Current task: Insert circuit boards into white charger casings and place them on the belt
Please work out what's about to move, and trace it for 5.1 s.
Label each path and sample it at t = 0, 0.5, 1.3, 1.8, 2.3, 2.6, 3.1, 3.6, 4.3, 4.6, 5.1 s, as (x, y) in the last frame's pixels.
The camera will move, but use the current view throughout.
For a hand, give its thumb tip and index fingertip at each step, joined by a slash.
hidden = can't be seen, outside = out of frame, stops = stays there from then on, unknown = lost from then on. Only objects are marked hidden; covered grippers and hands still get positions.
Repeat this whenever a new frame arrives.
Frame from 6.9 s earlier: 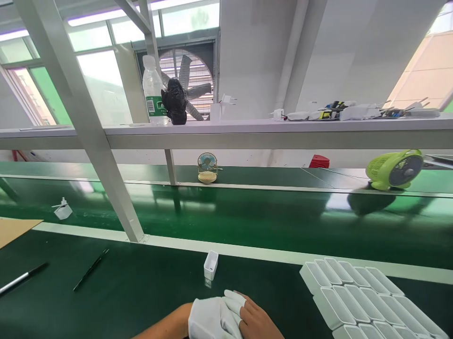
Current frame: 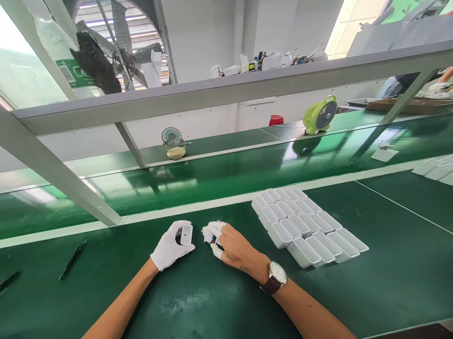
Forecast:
white charger casing: (186, 235) (182, 239) (189, 250) (186, 245) (187, 246) (187, 247) (187, 247) (186, 246) (190, 249) (193, 244) (193, 244)
circuit board with white plug cap: (209, 234) (180, 229) (181, 220) (164, 227) (163, 231) (163, 233) (164, 232) (165, 231) (163, 234) (169, 238) (172, 224)
left hand: (191, 244)/(189, 223) (189, 248)/(184, 228) (192, 262)/(196, 239) (190, 248)/(187, 225) (189, 245)/(188, 225) (190, 247)/(188, 225) (191, 246)/(189, 227) (190, 244)/(189, 226) (190, 247)/(191, 228) (192, 247)/(193, 234) (188, 239)/(192, 235)
right hand: (216, 241)/(205, 238) (206, 235)/(198, 221) (207, 236)/(199, 221) (200, 248)/(191, 234) (201, 248)/(189, 233) (201, 247)/(191, 231) (201, 247)/(190, 232) (202, 247)/(190, 231) (199, 250)/(188, 232) (201, 246)/(195, 229) (199, 250)/(185, 244)

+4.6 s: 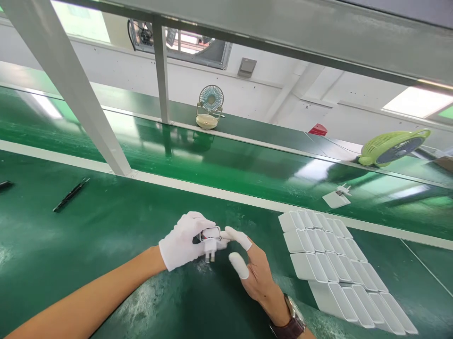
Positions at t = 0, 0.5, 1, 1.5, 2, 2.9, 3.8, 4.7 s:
white charger casing: (211, 237) (222, 232) (209, 245) (217, 239) (232, 249) (212, 233) (219, 258) (218, 253)
circuit board with white plug cap: (211, 241) (220, 220) (206, 234) (219, 229) (239, 236) (219, 223) hidden hidden
left hand: (210, 240)/(215, 227) (207, 230)/(210, 225) (205, 235)/(207, 207) (205, 241)/(206, 206) (214, 242)/(217, 217) (203, 231)/(204, 206) (217, 248)/(216, 222) (220, 257)/(222, 235)
right hand: (227, 249)/(225, 226) (218, 248)/(206, 237) (217, 242)/(207, 229) (212, 238)/(204, 227) (225, 227)/(213, 225) (225, 231)/(219, 217) (222, 229)/(208, 228) (215, 232)/(206, 231)

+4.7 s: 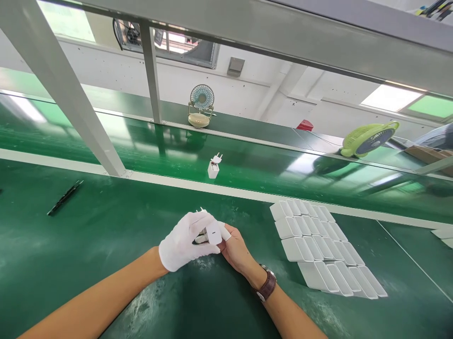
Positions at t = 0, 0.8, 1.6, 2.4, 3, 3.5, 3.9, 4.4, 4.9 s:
white charger casing: (213, 233) (222, 228) (223, 231) (218, 217) (200, 160) (84, 139) stops
circuit board with white plug cap: hidden hidden (214, 220) (200, 207) (193, 151) (172, 149) stops
white charger casing: (296, 249) (296, 249) (296, 249) (296, 249) (296, 249) (293, 247) (274, 237) (198, 195) (208, 198)
left hand: (217, 246)/(217, 225) (209, 234)/(211, 212) (207, 229)/(205, 216) (200, 211)/(193, 204) (190, 166)/(186, 164) (291, 256)/(296, 256) (275, 243)/(271, 243) (207, 197)/(204, 187) (204, 189)/(205, 180)
right hand: (211, 224)/(203, 223) (217, 221)/(206, 225) (213, 232)/(208, 220) (219, 230)/(215, 231) (213, 237)/(214, 223) unknown

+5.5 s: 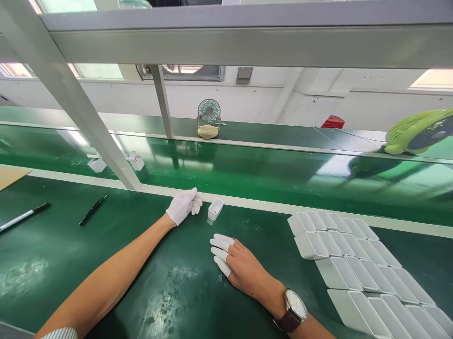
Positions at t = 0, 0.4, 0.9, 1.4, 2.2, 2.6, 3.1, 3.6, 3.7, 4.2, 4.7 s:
left hand: (198, 187)/(201, 201) (195, 246)/(193, 242) (155, 207)/(155, 202) (184, 225)/(185, 207) (225, 181)/(232, 195) (243, 176)/(252, 200) (242, 202)/(240, 190) (226, 219)/(223, 203) (225, 218)/(222, 202) (224, 225)/(227, 208) (222, 220)/(224, 204)

